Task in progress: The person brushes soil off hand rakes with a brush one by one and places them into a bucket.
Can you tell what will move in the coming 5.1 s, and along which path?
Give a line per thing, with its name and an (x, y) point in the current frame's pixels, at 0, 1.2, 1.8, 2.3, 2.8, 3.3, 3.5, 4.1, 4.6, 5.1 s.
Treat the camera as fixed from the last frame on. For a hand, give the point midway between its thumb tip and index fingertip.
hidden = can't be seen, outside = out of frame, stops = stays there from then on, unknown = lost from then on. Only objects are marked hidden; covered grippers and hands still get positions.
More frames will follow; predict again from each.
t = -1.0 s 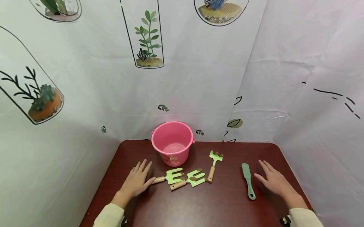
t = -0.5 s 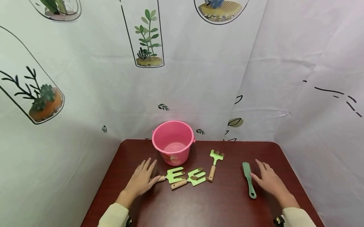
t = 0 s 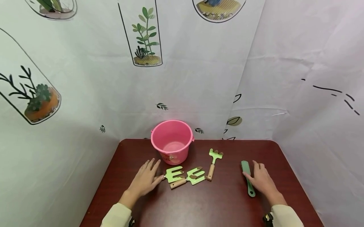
green scrubbing brush: (248, 177) (247, 174) (247, 172) (247, 171) (246, 167) stops
left hand: (158, 170) (167, 174) (164, 175) (163, 177) (164, 179) (160, 180) stops
right hand: (248, 169) (248, 177) (249, 177) (248, 174) (247, 172) stops

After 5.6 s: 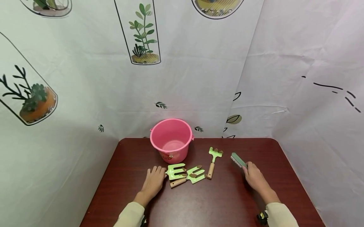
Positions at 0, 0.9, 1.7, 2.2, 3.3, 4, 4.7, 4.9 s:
green hand fork with wooden handle: (169, 172) (175, 167) (178, 158) (182, 152) (191, 147) (195, 146) stops
green scrubbing brush: (244, 165) (242, 162) (239, 160) (234, 159) (222, 152) (213, 153) stops
left hand: (162, 175) (167, 168) (170, 160) (173, 155) (183, 148) (186, 149) stops
right hand: (245, 169) (243, 166) (238, 162) (233, 161) (221, 154) (213, 156) stops

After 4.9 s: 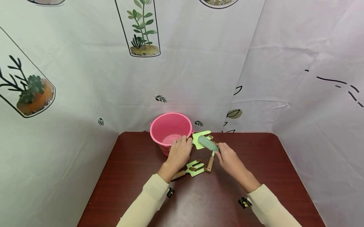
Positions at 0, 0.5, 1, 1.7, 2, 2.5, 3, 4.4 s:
green scrubbing brush: (215, 148) (218, 146) (220, 145) (227, 142) (231, 142) (219, 145) (207, 147) (219, 141)
right hand: (214, 150) (217, 148) (219, 147) (226, 144) (231, 144) (218, 146) (206, 150) (218, 143)

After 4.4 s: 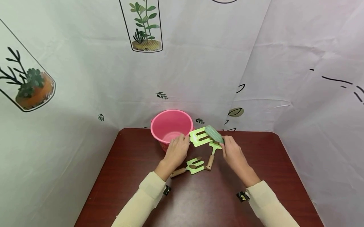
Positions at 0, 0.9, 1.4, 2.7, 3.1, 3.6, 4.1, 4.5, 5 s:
green scrubbing brush: (220, 139) (230, 139) (215, 145) (218, 143) (222, 140) (228, 139) (223, 140) (213, 145) (212, 146)
right hand: (220, 142) (229, 141) (214, 147) (218, 145) (222, 143) (228, 141) (222, 143) (212, 148) (210, 148)

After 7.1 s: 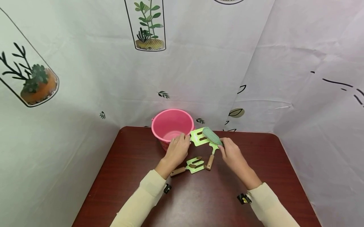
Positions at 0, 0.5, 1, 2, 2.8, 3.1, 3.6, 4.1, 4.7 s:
green scrubbing brush: (218, 141) (210, 146) (216, 143) (229, 140) (213, 146) (213, 147) (219, 142) (224, 141) (227, 139)
right hand: (218, 144) (209, 148) (214, 147) (228, 142) (211, 148) (211, 149) (219, 145) (224, 144) (226, 142)

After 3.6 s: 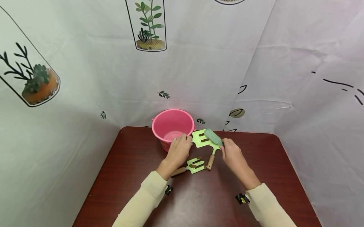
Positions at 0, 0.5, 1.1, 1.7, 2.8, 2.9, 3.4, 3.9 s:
green scrubbing brush: (220, 143) (224, 141) (227, 139) (212, 146) (221, 140) (223, 140) (234, 140) (237, 140)
right hand: (220, 145) (225, 144) (227, 142) (210, 149) (221, 144) (222, 143) (233, 143) (237, 143)

